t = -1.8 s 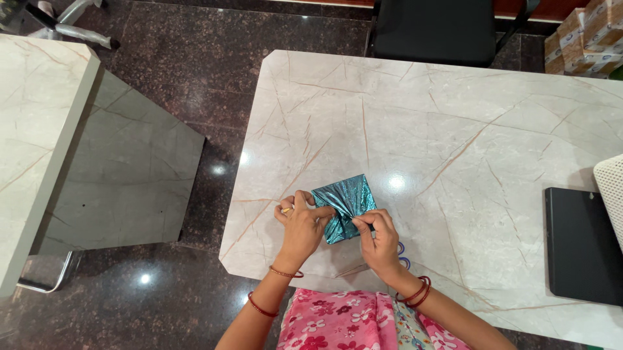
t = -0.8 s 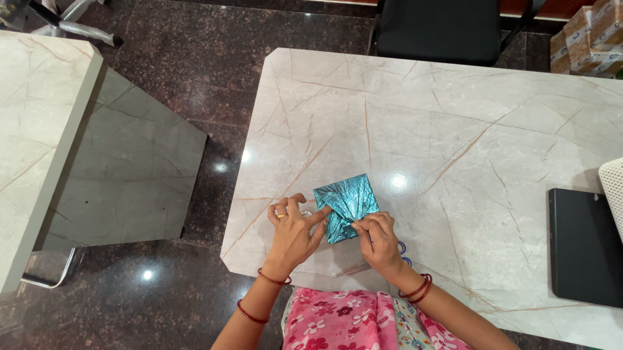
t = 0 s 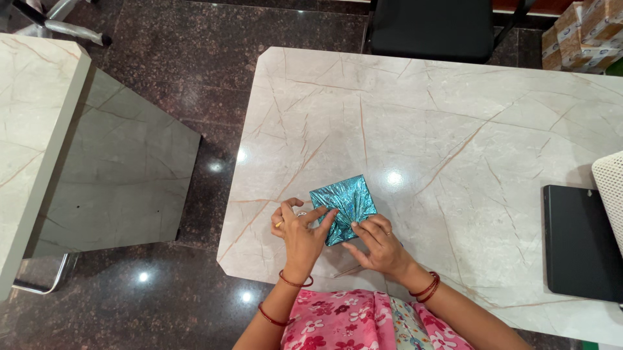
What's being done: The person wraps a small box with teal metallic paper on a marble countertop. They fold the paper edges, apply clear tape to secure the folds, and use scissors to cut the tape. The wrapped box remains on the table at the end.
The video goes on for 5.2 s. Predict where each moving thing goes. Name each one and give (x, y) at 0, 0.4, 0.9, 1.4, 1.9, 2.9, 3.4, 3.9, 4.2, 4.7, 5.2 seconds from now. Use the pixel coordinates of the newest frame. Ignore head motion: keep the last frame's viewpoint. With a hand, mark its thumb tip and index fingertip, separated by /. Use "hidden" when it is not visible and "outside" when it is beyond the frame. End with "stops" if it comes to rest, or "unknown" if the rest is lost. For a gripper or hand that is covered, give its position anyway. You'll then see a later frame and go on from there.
left hand: (336, 215)/(326, 210) (341, 220)/(327, 210) (341, 218)/(325, 199) (346, 237)/(354, 212) (350, 246)/(355, 213) (349, 226)/(355, 210) (349, 227)/(355, 210) (353, 242)/(356, 211) (355, 242)/(353, 205) (356, 242)/(360, 215) (284, 235)/(279, 222)
right hand: (347, 245)/(354, 225) (349, 242)/(353, 227) (348, 243)/(354, 228) (351, 243)/(357, 233) (362, 235)/(363, 224) (365, 232)/(364, 224) (359, 232)/(357, 222) (361, 236)/(359, 227) (368, 235)/(358, 228) (366, 246)/(360, 232) (380, 247)/(363, 236)

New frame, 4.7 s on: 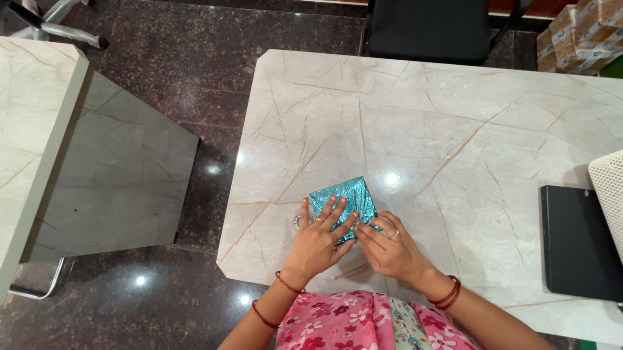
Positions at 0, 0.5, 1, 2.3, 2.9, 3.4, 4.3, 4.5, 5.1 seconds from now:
small roll of clear tape: (301, 222) (301, 222) (299, 223) (352, 259) (352, 261) (363, 269) hidden hidden hidden
left hand: (353, 240)/(357, 213) (281, 235)/(275, 222) (299, 227)/(289, 222) (345, 250)/(348, 241) (348, 250)/(348, 243) (346, 254)/(341, 226) (333, 236)/(333, 209) (333, 238)/(339, 214) (335, 245)/(342, 216)
right hand: (363, 243)/(356, 229) (377, 244)/(360, 234) (355, 245)/(355, 231) (366, 244)/(358, 233) (360, 258)/(354, 249) (376, 261)/(373, 255) (352, 250)/(345, 243) (356, 251)/(345, 241) (359, 250)/(346, 242)

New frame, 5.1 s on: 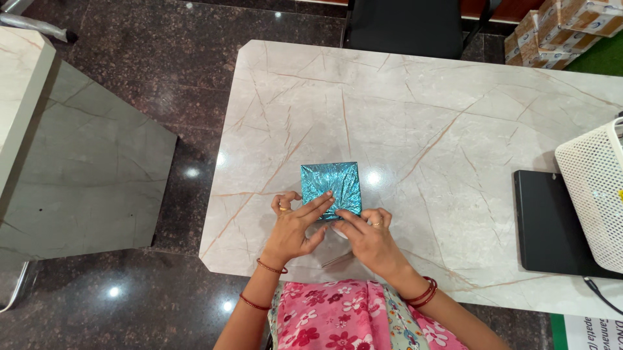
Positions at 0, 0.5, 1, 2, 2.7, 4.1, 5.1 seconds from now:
left hand: (326, 229)/(333, 199) (343, 232)/(337, 204) (344, 231)/(339, 206) (341, 243)/(340, 206) (344, 244)/(337, 201) (356, 245)/(335, 214) (336, 238)/(322, 223)
right hand: (349, 234)/(336, 226) (348, 229)/(343, 227) (350, 225)/(346, 218) (348, 204)/(349, 200) (341, 197)/(344, 194) (341, 193)/(367, 157) (338, 223)/(369, 175)

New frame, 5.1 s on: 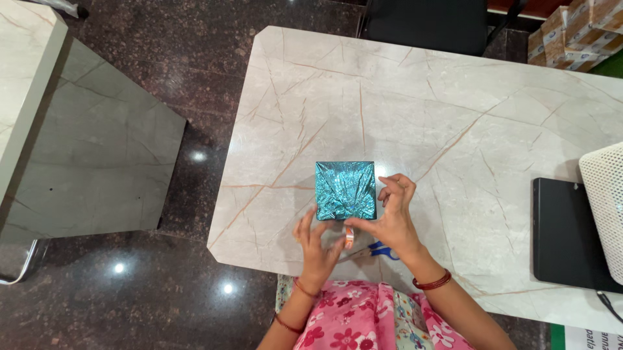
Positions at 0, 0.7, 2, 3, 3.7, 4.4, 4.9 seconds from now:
small roll of clear tape: (349, 237) (347, 233) (344, 225) (339, 225) (340, 228) (341, 230) (324, 252)
blue-handled scissors: (372, 249) (372, 249) (373, 250) (420, 253) (388, 223) (380, 218) (378, 241)
left hand: (343, 237)/(330, 222) (351, 242)/(347, 236) (343, 236)/(341, 230) (339, 230)/(329, 221) (340, 231)/(337, 219) (341, 231)/(341, 224) (316, 244)/(322, 241)
right hand: (347, 223)/(383, 176) (345, 222)/(379, 189) (390, 237)/(394, 228) (444, 267)/(438, 257) (409, 245)/(418, 230) (404, 230)/(407, 223) (403, 249)/(396, 233)

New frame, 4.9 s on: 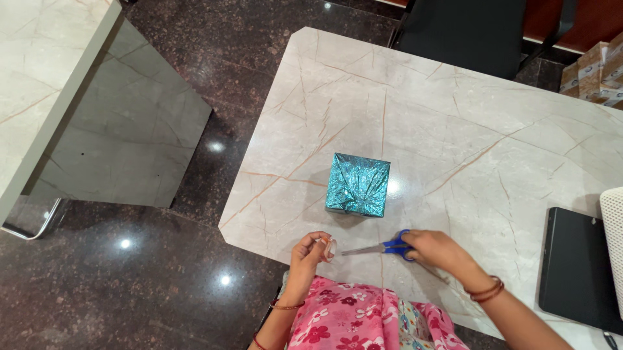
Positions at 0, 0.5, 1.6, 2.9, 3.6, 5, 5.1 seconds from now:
small roll of clear tape: (330, 249) (342, 234) (354, 205) (355, 199) (356, 200) (350, 197) (350, 199)
blue-handled scissors: (383, 248) (380, 243) (373, 231) stops
left hand: (323, 239)/(329, 238) (345, 235)/(342, 221) (364, 215)/(347, 195) (369, 203)/(354, 185) (368, 204)/(356, 189) (358, 205)/(343, 188) (358, 207)/(345, 191)
right hand: (408, 257)/(402, 241) (387, 233)/(387, 228) (354, 171)/(354, 170) (341, 162)/(340, 161) (337, 163)/(347, 149) (340, 176)/(348, 153) (341, 176)/(348, 154)

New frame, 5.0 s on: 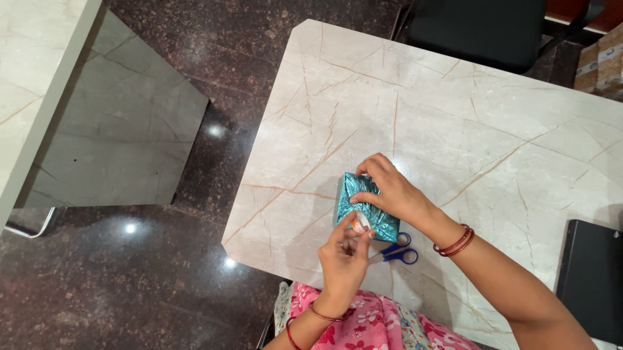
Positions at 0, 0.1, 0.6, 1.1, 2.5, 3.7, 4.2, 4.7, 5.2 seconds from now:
small roll of clear tape: (361, 223) (361, 226) (359, 232) (361, 234) (359, 234) (364, 235) (364, 234) (361, 263) (346, 195)
blue-handled scissors: (385, 255) (385, 255) (385, 255) (385, 255) (440, 220) (408, 214) (398, 215) (417, 228) (403, 278)
left hand: (369, 233)/(354, 212) (370, 235)/(356, 215) (368, 240)/(350, 228) (374, 243)/(368, 238) (370, 246)/(364, 236) (371, 246)/(367, 236) (372, 247)/(368, 236) (371, 274)/(365, 265) (349, 200)/(346, 193)
right hand: (351, 202)/(359, 174) (351, 201)/(359, 176) (353, 213)/(354, 183) (393, 207)/(397, 198) (481, 232)/(461, 234) (443, 208)/(422, 218) (434, 218)/(429, 222) (453, 236)/(450, 228) (425, 297)/(431, 289)

